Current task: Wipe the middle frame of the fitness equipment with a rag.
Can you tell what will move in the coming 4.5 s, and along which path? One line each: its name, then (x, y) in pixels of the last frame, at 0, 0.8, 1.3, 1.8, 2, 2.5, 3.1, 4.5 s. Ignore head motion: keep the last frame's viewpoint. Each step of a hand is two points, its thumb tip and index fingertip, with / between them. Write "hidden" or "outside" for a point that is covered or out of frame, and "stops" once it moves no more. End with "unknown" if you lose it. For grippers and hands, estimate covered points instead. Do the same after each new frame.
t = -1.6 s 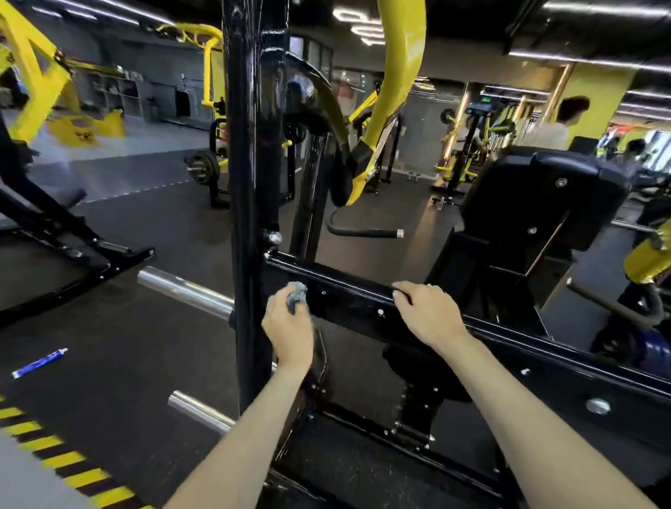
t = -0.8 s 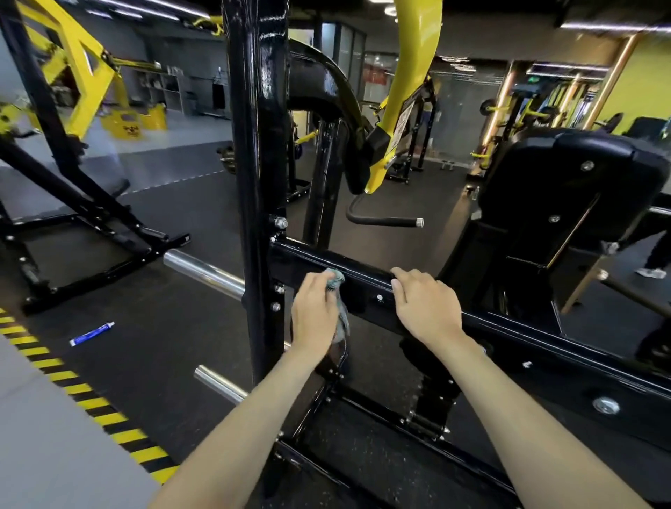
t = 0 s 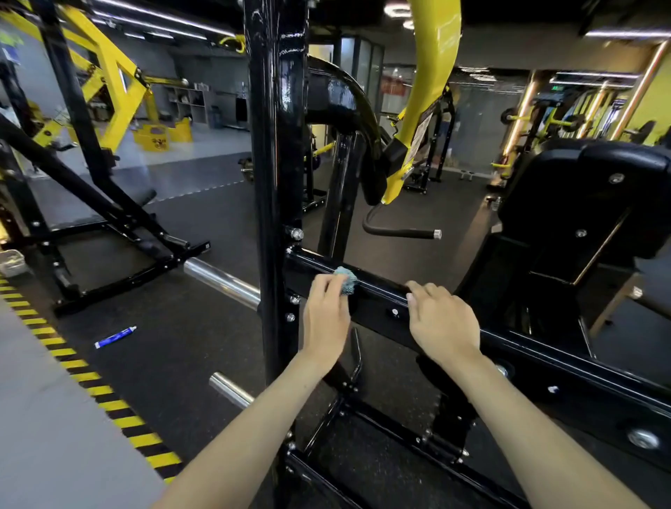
blue-green rag: (345, 281) (348, 296) (398, 317) (371, 326) (399, 337) (395, 312) (388, 314) (321, 303)
left hand: (339, 292)/(346, 280) (335, 286)/(348, 267) (388, 336)/(401, 317) (357, 319)/(364, 299) (382, 331)/(397, 313) (388, 331)/(397, 309) (380, 326)/(387, 307) (318, 287)/(319, 280)
right hand: (412, 293)/(412, 280) (411, 293)/(412, 269) (420, 337)/(425, 276) stops

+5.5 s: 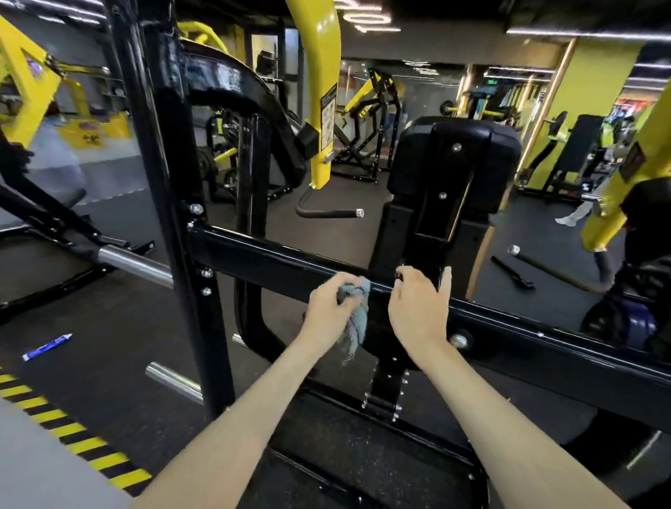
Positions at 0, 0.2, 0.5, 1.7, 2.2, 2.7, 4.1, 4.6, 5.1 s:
blue-green rag: (355, 313) (347, 321) (303, 319) (223, 354) (258, 245) (318, 267) (235, 236) (229, 234) (223, 236)
left hand: (357, 298)/(365, 287) (341, 294)/(345, 283) (297, 289)/(304, 276) (227, 347)/(231, 339) (253, 263)/(255, 250) (305, 280)/(315, 270) (213, 253)/(225, 242) (211, 249)/(224, 237) (228, 227)/(233, 230)
right hand: (399, 281)/(397, 272) (357, 278)/(344, 269) (302, 315)/(294, 314) (230, 334)/(241, 309) (324, 293)/(338, 246) (339, 291)/(337, 248) (334, 287)/(335, 261) stops

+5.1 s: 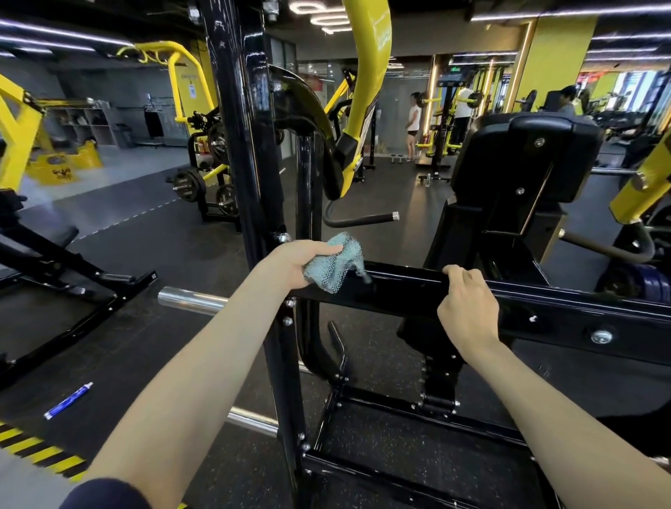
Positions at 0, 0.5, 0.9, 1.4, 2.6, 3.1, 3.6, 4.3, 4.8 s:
blue-green rag: (335, 263) (471, 272) (598, 294) (609, 295) (531, 329) (503, 323) (536, 330) (533, 324) (551, 339)
left hand: (341, 253)/(344, 256) (465, 289)/(478, 274) (575, 312)/(584, 300) (595, 323)/(608, 298) (518, 363)/(540, 329) (482, 356)/(513, 324) (512, 372)/(547, 332) (540, 382)/(544, 323) (533, 392)/(570, 341)
right hand: (462, 297)/(452, 273) (549, 318)/(536, 277) (658, 346)/(656, 289) (593, 339)/(626, 285) (574, 339)/(605, 290) (576, 339)/(604, 288) (578, 339)/(603, 289) (574, 342)/(599, 288) (601, 341)/(631, 276)

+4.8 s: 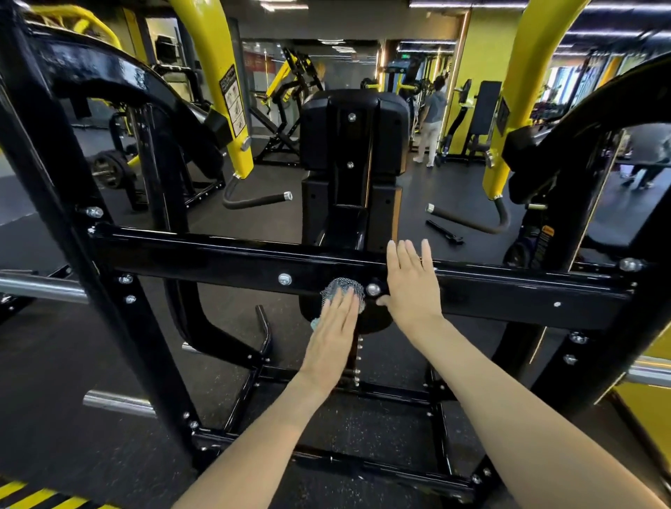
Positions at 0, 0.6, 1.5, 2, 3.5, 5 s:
blue-green rag: (342, 296) (319, 300) (308, 368) (307, 370) (322, 399) (306, 382)
left hand: (329, 344)/(351, 295) (312, 332)/(327, 291) (295, 362)/(313, 343) (305, 360)/(319, 350) (325, 390)/(331, 386) (284, 356)/(288, 362)
right hand: (378, 294)/(395, 235) (379, 295)/(396, 241) (377, 321)/(389, 271) (324, 363)/(321, 365) (362, 351)/(348, 344) (314, 365)/(322, 357)

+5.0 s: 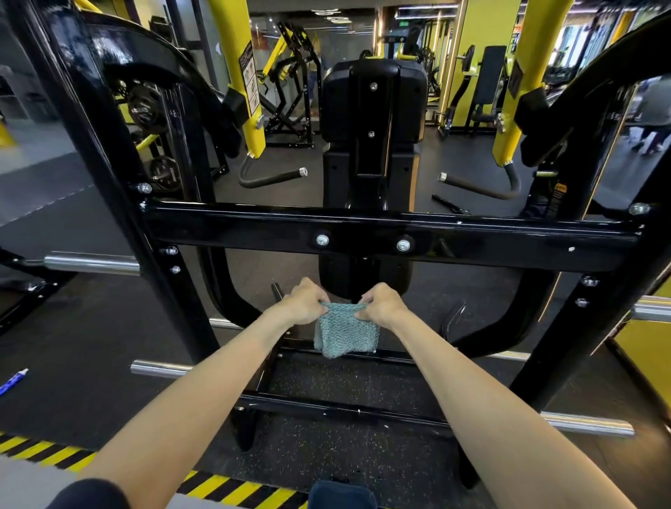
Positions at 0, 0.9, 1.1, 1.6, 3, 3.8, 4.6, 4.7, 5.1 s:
blue-green rag: (346, 330) (368, 312) (365, 294) (403, 216) (438, 222) (443, 223) (546, 249) (513, 252) (518, 252)
left hand: (325, 309)/(328, 314) (382, 331)/(365, 287) (367, 302)/(356, 270) (400, 233)/(402, 221) (418, 233)/(435, 215) (423, 240)/(436, 213) (526, 255)/(565, 244) (498, 256)/(538, 247) (500, 259)/(545, 244)
right hand: (353, 315)/(358, 309) (363, 294)/(369, 301) (380, 269)/(376, 282) (478, 240)/(498, 195) (505, 218)/(503, 203) (508, 222)/(499, 214) (638, 273)/(656, 223) (635, 274)/(656, 224) (622, 277)/(638, 228)

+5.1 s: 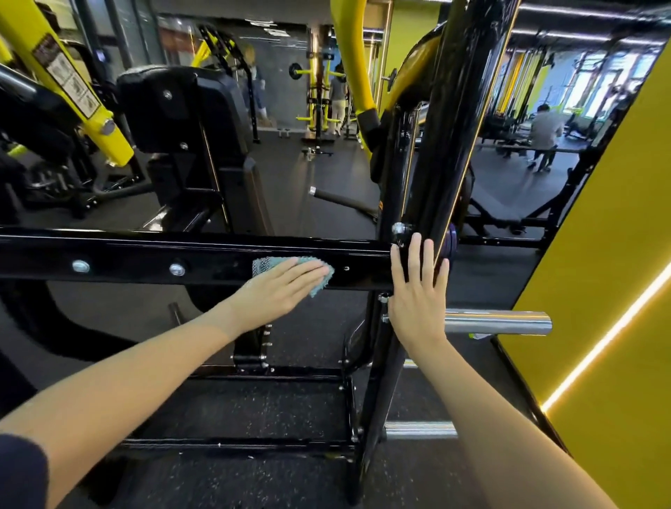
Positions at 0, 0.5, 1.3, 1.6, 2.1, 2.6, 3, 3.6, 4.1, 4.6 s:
blue-green rag: (299, 273) (320, 276) (321, 280) (300, 281) (345, 257) (327, 281) (332, 276) (234, 260) (271, 259) (353, 283)
left hand: (285, 281)/(320, 265) (313, 293)/(347, 271) (311, 303)/(341, 270) (285, 312)/(318, 267) (338, 273)/(360, 230) (324, 296)/(344, 268) (330, 296)/(342, 261) (230, 270)/(220, 234) (280, 270)/(269, 242) (350, 300)/(384, 291)
right hand: (397, 295)/(402, 247) (392, 293)/(403, 246) (399, 294)/(414, 244) (402, 297)/(438, 241) (403, 304)/(434, 244) (406, 300)/(400, 251) (404, 306)/(405, 264) (321, 311)/(305, 259) (369, 300)/(368, 256) (405, 316)/(411, 274)

